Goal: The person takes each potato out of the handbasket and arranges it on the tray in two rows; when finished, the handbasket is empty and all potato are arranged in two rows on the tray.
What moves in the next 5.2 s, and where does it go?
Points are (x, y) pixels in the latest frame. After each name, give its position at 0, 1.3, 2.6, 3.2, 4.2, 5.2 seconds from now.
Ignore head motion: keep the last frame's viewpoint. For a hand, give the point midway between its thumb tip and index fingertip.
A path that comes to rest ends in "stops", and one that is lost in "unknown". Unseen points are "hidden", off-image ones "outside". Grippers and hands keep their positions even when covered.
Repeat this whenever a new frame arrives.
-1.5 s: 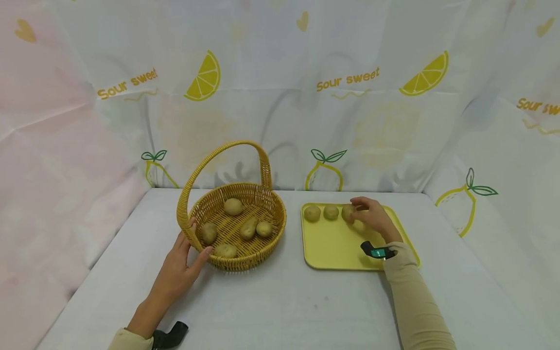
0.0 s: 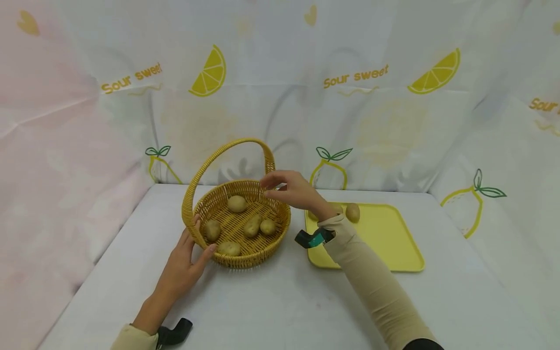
round potato: (211, 230) (211, 230) (212, 235) (217, 233) (223, 233) (221, 225)
right hand: (257, 190) (209, 215) (207, 236) (208, 235) (211, 235) (212, 227)

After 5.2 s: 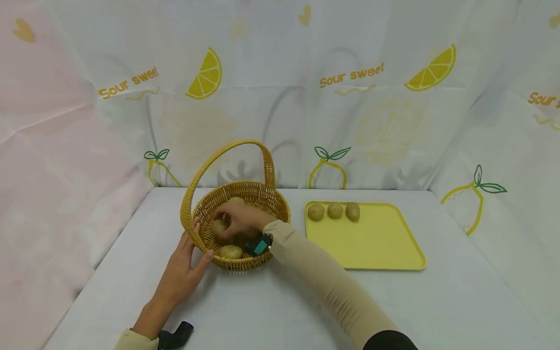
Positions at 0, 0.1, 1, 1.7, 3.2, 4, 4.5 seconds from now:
round potato: (220, 227) (219, 225) (226, 215) (245, 209) (294, 209) (334, 194) (349, 193)
right hand: (211, 229) (211, 227) (218, 217) (236, 211) (288, 211) (327, 195) (343, 193)

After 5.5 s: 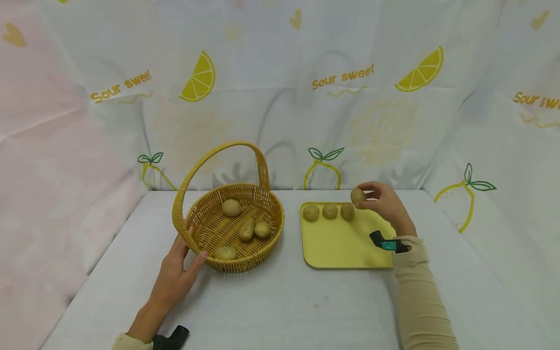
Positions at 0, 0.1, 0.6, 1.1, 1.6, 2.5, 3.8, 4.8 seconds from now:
round potato: (358, 196) (359, 197) (363, 202) (364, 208) stops
right hand: (352, 195) (353, 197) (357, 201) (358, 207) (358, 210) (357, 207) (286, 186) (245, 204)

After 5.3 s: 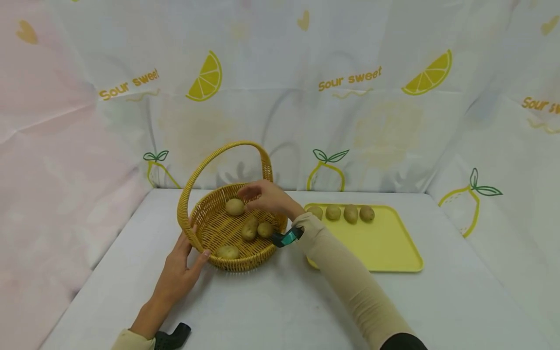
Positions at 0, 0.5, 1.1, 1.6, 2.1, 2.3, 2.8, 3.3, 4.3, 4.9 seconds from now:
round pale potato: (235, 207) (235, 207) (235, 208) (239, 211) (236, 202) (237, 199) (237, 196) (243, 194) (264, 197) (283, 206)
right hand: (235, 202) (227, 198) (228, 207) (228, 213) (226, 203) (227, 199) (228, 196) (233, 194) (255, 196) (275, 206)

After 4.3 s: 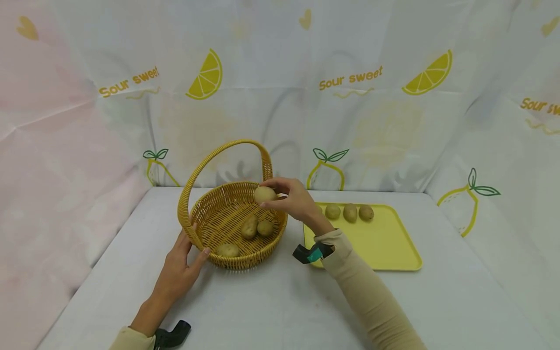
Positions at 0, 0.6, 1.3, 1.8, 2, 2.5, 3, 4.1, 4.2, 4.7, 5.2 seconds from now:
round pale potato: (264, 195) (284, 205) (313, 214) (325, 215) (323, 218) (318, 225) (317, 229) stops
right hand: (255, 195) (276, 205) (305, 215) (318, 215) (316, 217) (312, 224) stops

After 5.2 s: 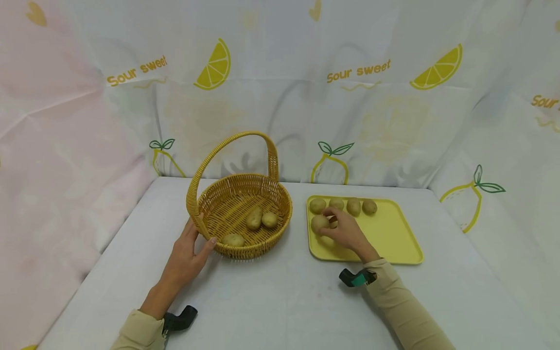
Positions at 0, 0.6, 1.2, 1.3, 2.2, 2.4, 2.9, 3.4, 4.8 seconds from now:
oblong potato: (254, 219) (254, 219) (254, 219) (254, 219) (254, 219) (253, 219) (251, 211) (252, 203) (269, 199)
right hand: (315, 222) (278, 198) (251, 201) (248, 202) (244, 216) (244, 220) (244, 214) (247, 203) (264, 198)

